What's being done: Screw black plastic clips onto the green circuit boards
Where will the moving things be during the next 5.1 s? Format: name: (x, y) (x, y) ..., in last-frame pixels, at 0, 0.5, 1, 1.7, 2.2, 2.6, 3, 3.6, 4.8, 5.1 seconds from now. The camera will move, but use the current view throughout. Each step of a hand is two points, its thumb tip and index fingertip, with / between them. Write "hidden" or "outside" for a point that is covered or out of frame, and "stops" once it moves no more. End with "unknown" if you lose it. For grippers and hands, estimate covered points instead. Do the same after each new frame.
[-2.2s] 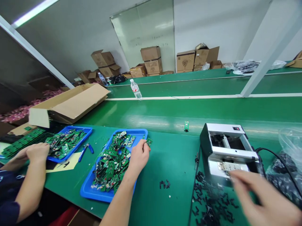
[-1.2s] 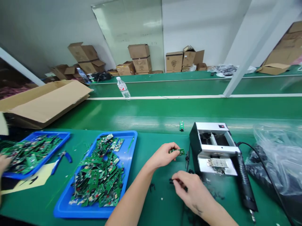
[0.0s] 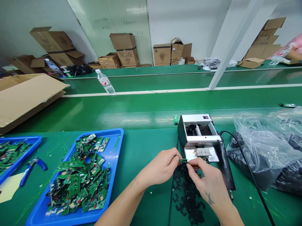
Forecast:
black electric screwdriver: (225, 164) (225, 164) (225, 164) (232, 163) (284, 164) (260, 151) (251, 154) (227, 130) (252, 146) (252, 151)
green circuit board: (181, 161) (180, 160) (187, 156) stops
black plastic clip: (184, 163) (186, 161) (190, 155) stops
left hand: (177, 156)/(180, 164) (180, 159)/(183, 163) (184, 160)/(186, 163) stops
right hand: (191, 165)/(189, 167) (192, 164)/(191, 165) (194, 161)/(191, 160) (222, 153)/(225, 149) outside/(269, 136) outside/(225, 145) outside/(225, 147) (290, 136)/(201, 133) outside/(218, 144) outside/(220, 148)

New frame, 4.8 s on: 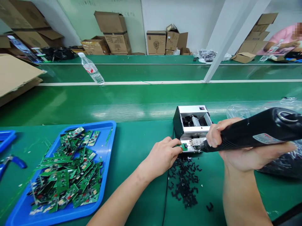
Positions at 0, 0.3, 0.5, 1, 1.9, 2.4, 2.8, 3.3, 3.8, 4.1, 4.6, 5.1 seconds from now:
black electric screwdriver: (250, 133) (249, 138) hidden hidden hidden hidden hidden (259, 142) (216, 153) (221, 146) stops
green circuit board: (183, 148) (183, 147) (183, 147) (183, 147) (184, 147) (183, 147) (183, 147) (183, 148) (168, 137) (166, 139) (172, 144) (177, 155)
left hand: (177, 152)/(178, 154) (177, 152)/(178, 155) (177, 152)/(178, 155) (178, 152)/(178, 154) (177, 153)/(178, 155) (179, 152)/(178, 155) (179, 152)/(178, 155) (178, 152)/(179, 155) (177, 140)/(168, 142) (173, 134)/(170, 142) (175, 144)/(173, 145) (180, 157)/(180, 157)
right hand: outside/(214, 133) outside/(217, 137) outside/(226, 133) outside/(217, 131) outside/(226, 137) outside/(206, 129) (298, 156)/(202, 134) outside/(240, 121) (211, 140)/(218, 137) (214, 154)/(214, 151) (198, 167)/(198, 168) (195, 161)/(191, 161)

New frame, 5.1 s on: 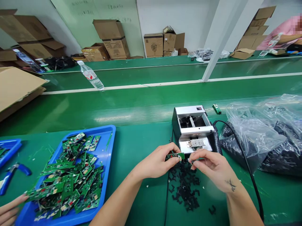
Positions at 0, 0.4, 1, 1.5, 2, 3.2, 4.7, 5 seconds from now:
black electric screwdriver: (216, 143) (216, 143) (216, 143) (216, 143) (216, 143) (249, 142) (228, 119) (225, 121)
green circuit board: (176, 157) (178, 158) (178, 159) (179, 158) (180, 150) stops
black plastic clip: (190, 161) (186, 159) (185, 160) (185, 158) hidden hidden hidden hidden
left hand: (180, 159)/(180, 158) (181, 161)/(180, 159) (180, 161)/(179, 160) (180, 159)/(184, 163) (174, 153)/(179, 157) (176, 153)/(179, 157) stops
right hand: (195, 162)/(192, 163) (189, 160)/(188, 161) (190, 161)/(189, 163) (192, 157)/(189, 159) (190, 154)/(186, 154) outside/(222, 135) (278, 123)/(195, 125) (275, 127)/(193, 127)

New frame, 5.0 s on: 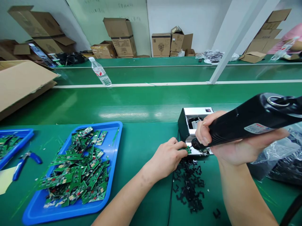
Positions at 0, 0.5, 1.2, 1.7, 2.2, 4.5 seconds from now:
black electric screwdriver: (243, 123) (237, 125) (263, 140) (266, 146) (267, 139) (268, 147)
right hand: outside/(207, 127) (285, 140)/(201, 133) outside/(228, 139) outside/(239, 143) outside/(232, 136) outside/(235, 140)

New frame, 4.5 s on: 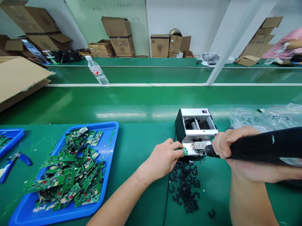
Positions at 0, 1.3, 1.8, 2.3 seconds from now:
black electric screwdriver: (260, 148) (245, 143) (252, 141) (249, 150)
right hand: outside/(229, 141) outside/(216, 138) outside/(219, 140) outside/(226, 145)

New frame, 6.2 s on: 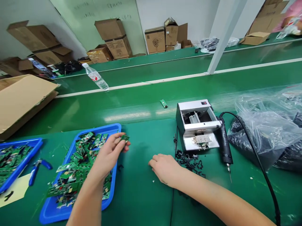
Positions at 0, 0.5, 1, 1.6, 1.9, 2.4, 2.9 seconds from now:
green circuit board: (124, 139) (149, 125) (162, 131) (177, 147) (180, 150) (183, 149) (182, 153)
black plastic clip: hidden hidden hidden hidden hidden (205, 157) (194, 158)
left hand: (129, 139)/(126, 135) (153, 122)/(149, 123) (165, 132)/(163, 131) (183, 147)/(179, 148) (187, 151)/(183, 151) (189, 149)/(184, 149) (185, 153)/(184, 155)

